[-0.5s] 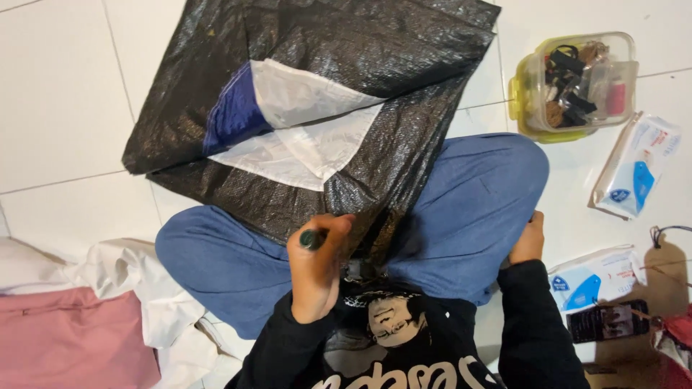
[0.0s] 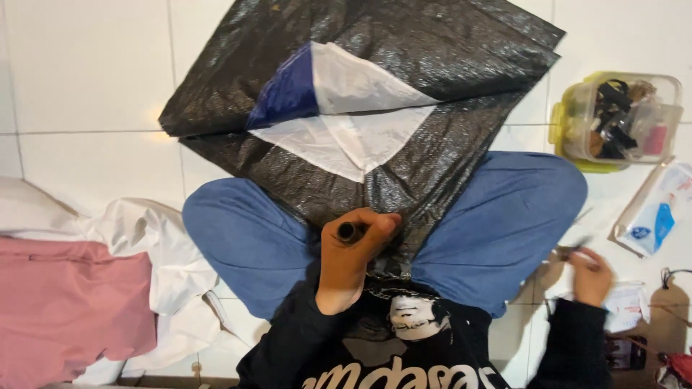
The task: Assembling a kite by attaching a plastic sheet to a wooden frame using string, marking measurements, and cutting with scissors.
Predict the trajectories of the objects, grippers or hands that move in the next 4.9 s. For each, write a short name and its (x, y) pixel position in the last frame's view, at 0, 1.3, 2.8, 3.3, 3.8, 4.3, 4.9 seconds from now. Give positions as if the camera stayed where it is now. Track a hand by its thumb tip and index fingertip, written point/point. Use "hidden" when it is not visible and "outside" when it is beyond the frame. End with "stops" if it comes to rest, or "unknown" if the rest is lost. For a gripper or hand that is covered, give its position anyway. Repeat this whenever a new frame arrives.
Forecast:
dark green thread spool: (346, 231) (356, 249) (349, 254) (365, 283) (363, 291) stops
dark-handled scissors: (567, 253) (506, 244) hidden hidden hidden hidden hidden
left hand: (389, 227)/(390, 227) (404, 257)/(406, 254) (402, 248)/(400, 239) (433, 285)/(427, 273) (427, 298)/(423, 285) (428, 304)/(425, 287) (429, 306)/(424, 289)
right hand: (573, 256)/(583, 249) (495, 290)/(500, 246) (556, 206)/(568, 205) (444, 276)/(454, 270) (455, 291)/(456, 280) stops

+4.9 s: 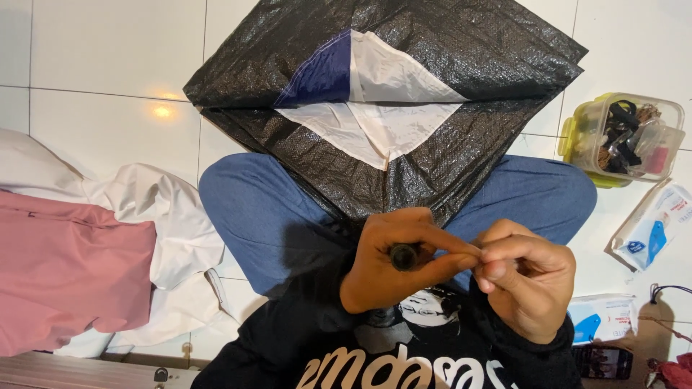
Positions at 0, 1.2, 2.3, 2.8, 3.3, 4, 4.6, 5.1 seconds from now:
dark green thread spool: (402, 256) (404, 237) (320, 178) (311, 176) (340, 205) (346, 192) (386, 173) (393, 176)
left hand: (468, 269)/(467, 251) (464, 255)/(459, 245) (327, 151)/(330, 145) (308, 145)/(312, 145) (354, 195)/(353, 200) (355, 184)/(359, 179) (393, 169)/(399, 166) (406, 171)/(415, 167)
right hand: (490, 263)/(487, 255) (472, 257)/(473, 253) (668, 238)/(670, 229) unknown

